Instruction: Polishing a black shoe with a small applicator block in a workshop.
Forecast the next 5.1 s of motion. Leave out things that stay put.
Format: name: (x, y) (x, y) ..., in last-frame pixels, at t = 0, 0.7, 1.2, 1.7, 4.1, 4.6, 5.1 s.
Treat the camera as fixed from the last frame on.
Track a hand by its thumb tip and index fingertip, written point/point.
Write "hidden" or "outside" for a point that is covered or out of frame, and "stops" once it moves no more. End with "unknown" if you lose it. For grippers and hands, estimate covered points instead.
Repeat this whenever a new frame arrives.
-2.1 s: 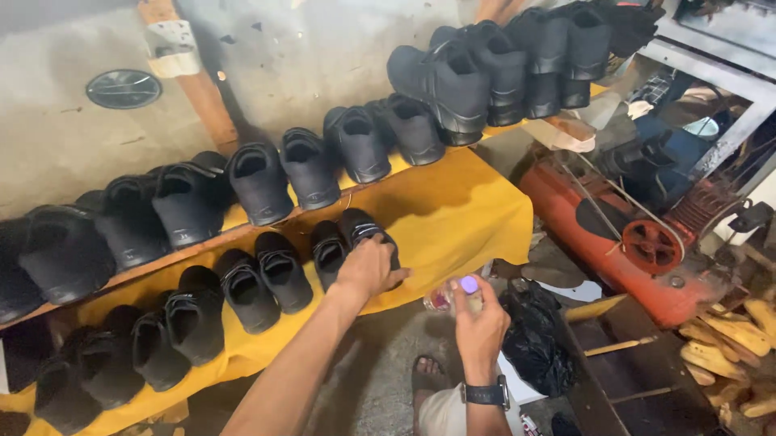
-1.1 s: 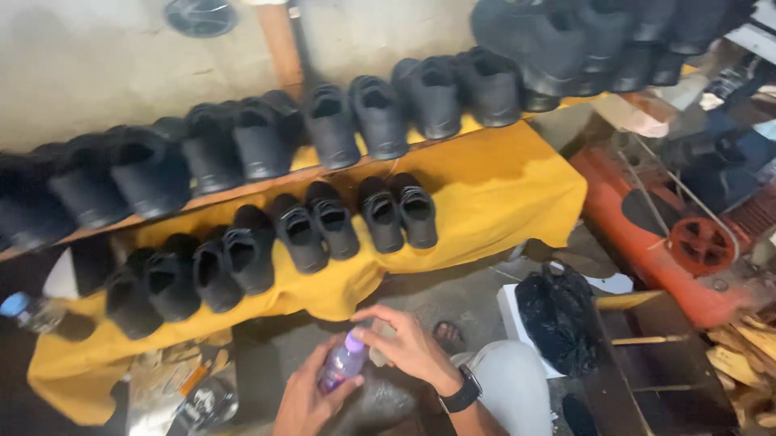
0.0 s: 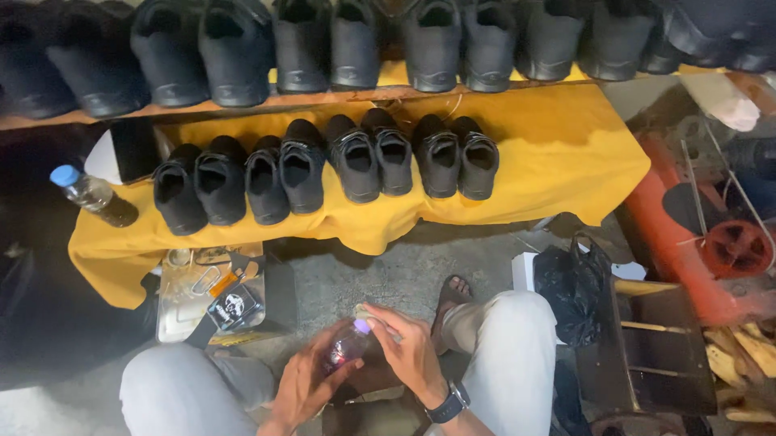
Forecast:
small plastic bottle with purple cap and pink label: (347, 346) (385, 313) (363, 339) (328, 350) (147, 306) stops
small beige applicator block: (365, 312) (422, 303) (365, 314) (315, 331) (396, 295) (422, 283) (428, 268)
left hand: (360, 364)/(352, 322) (415, 320)/(387, 311) (382, 354)/(370, 323) (342, 363)/(333, 323) (163, 378)/(158, 368) (305, 388)/(269, 359) outside
right hand: (371, 322)/(363, 309) (426, 296)/(425, 283) (377, 340)/(363, 321) (343, 348)/(312, 333) (401, 305)/(393, 280) (421, 289)/(418, 276) (434, 282)/(430, 262)

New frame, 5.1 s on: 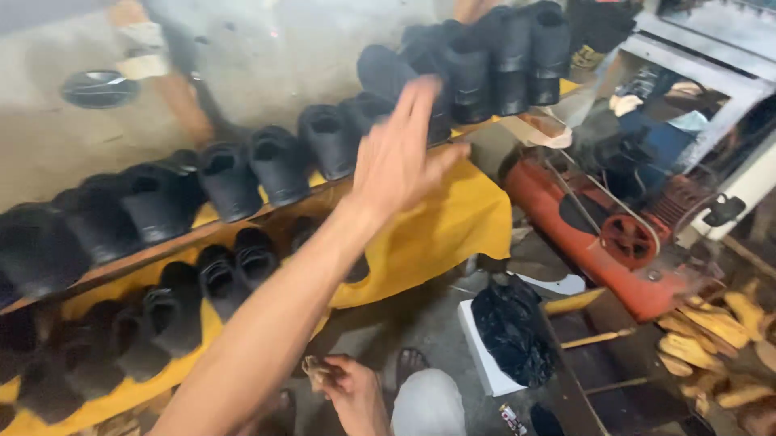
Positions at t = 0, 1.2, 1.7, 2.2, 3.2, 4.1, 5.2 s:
small beige applicator block: (316, 369) (228, 398) (222, 433) (249, 431) (249, 423) (285, 372) outside
black sneaker with velcro straps: (398, 80) outside outside outside outside outside (243, 411)
left hand: (465, 145)/(439, 85) outside outside outside outside outside outside
right hand: (323, 383)/(320, 361) (228, 413)/(235, 396) outside/(229, 427) (249, 435)/(254, 429) (246, 434)/(256, 423) (281, 385)/(291, 373) outside

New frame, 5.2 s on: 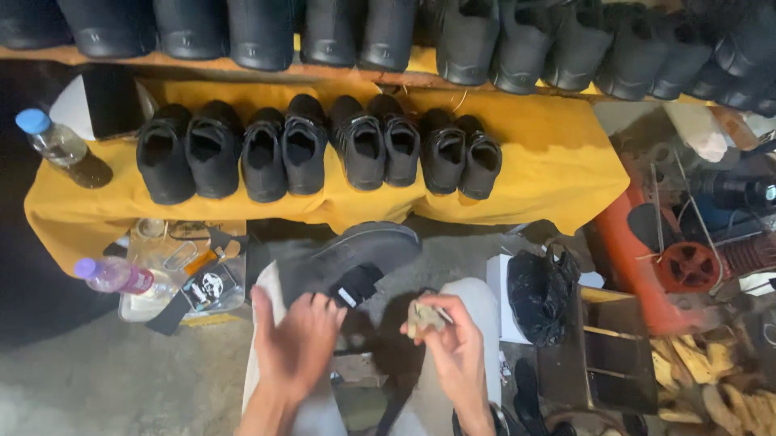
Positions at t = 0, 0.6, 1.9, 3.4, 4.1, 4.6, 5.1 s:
small beige applicator block: (423, 317) (381, 284) (365, 258) (383, 333) (379, 327) (377, 342) (372, 346)
black sneaker with velcro straps: (346, 266) (319, 329) (316, 326) (287, 284) (288, 314) (283, 287) (314, 291)
left hand: (257, 286)/(296, 322) (280, 319)/(289, 332) (274, 312)/(330, 295) (188, 308)/(292, 277) (292, 376)/(319, 366) (178, 322)/(256, 332) (279, 324)/(293, 307)
right hand: (421, 322)/(420, 306) (385, 291)/(382, 292) (366, 260)/(370, 251) (370, 342)/(366, 338) (362, 343)/(353, 327) (364, 350)/(357, 351) (357, 354)/(351, 351)

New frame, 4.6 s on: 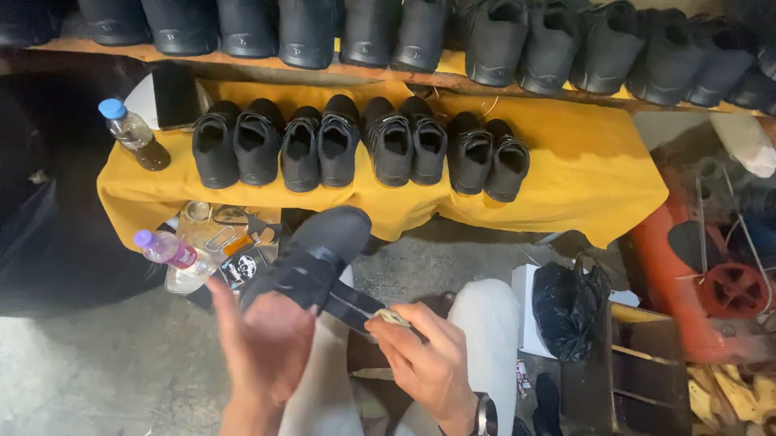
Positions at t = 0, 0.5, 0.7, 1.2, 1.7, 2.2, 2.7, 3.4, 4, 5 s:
small beige applicator block: (392, 319) (388, 327) (406, 336) (470, 310) (432, 304) (419, 287) (418, 276) (415, 278) (402, 290) (389, 308)
black sneaker with velcro straps: (310, 262) (338, 270) (313, 272) (347, 270) (358, 310) (366, 307) (370, 310) (370, 315) (369, 308) (370, 304)
left hand: (218, 285)/(283, 302) (305, 296)/(318, 283) (329, 309)/(279, 340) (324, 275)/(322, 271) (374, 253)/(342, 279) (391, 265)/(361, 287) (395, 267)/(366, 288) (396, 262)/(371, 292) (396, 263)/(369, 290) (386, 258)/(363, 285)
right hand: (380, 325)/(373, 324) (373, 334)/(368, 330) (384, 350)/(385, 331) (472, 318)/(469, 294) (436, 308)/(438, 287) (426, 291)/(419, 276) (417, 284)/(414, 269) (417, 287)/(413, 277) (407, 290)/(402, 286) (392, 320)/(386, 307)

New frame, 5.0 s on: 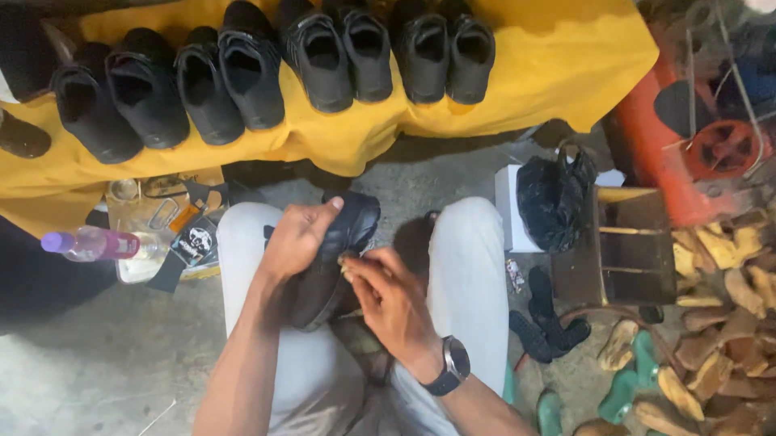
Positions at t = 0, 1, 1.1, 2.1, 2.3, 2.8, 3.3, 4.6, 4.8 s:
small beige applicator block: (347, 263) (290, 318) (307, 307) (373, 240) (382, 227) (351, 258) (310, 308) (379, 227) (368, 240)
left hand: (337, 202)/(317, 239) (363, 202)/(326, 215) (361, 203)/(327, 215) (352, 213)/(320, 244) (353, 213)/(321, 244) (348, 208)/(341, 238) (352, 207)/(317, 224) (345, 208)/(344, 235) (350, 209)/(348, 237)
right hand: (352, 275)/(343, 262) (298, 329)/(291, 319) (310, 320)/(303, 307) (379, 244)/(373, 235) (389, 226)/(379, 220) (361, 260)/(353, 258) (319, 323)/(310, 308) (374, 235)/(372, 224) (371, 243)/(368, 234)

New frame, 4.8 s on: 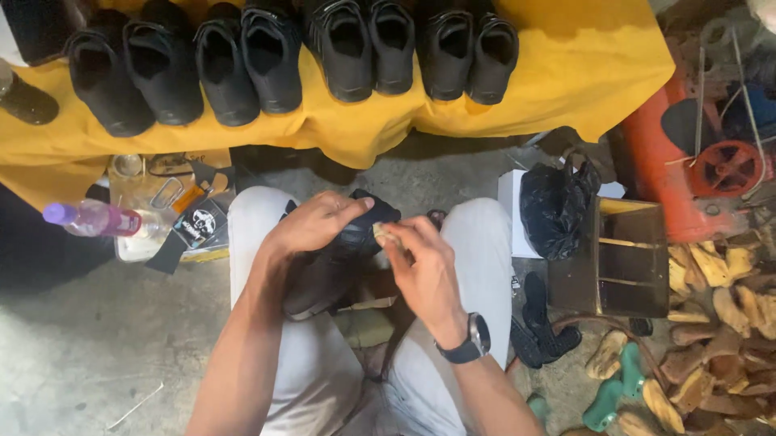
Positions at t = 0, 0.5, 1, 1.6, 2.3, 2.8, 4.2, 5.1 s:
small beige applicator block: (383, 233) (406, 222) (421, 199) (399, 227) (338, 308) (322, 317) (414, 279) (406, 280)
black sneaker with velcro straps: (336, 256) (341, 263) (344, 254) (350, 252) (349, 255) (349, 254) (379, 262) (371, 249)
left hand: (365, 200)/(360, 229) (369, 209)/(348, 236) (361, 204)/(363, 227) (373, 195)/(353, 230) (373, 197)/(341, 227) (374, 200)/(343, 228) (378, 353)/(397, 282) (340, 340)/(388, 269)
right hand: (386, 237)/(384, 227) (407, 221)/(405, 212) (423, 202)/(423, 190) (397, 240)/(394, 228) (340, 318)/(336, 303) (330, 330)/(320, 316) (423, 291)/(422, 275) (419, 297)/(408, 277)

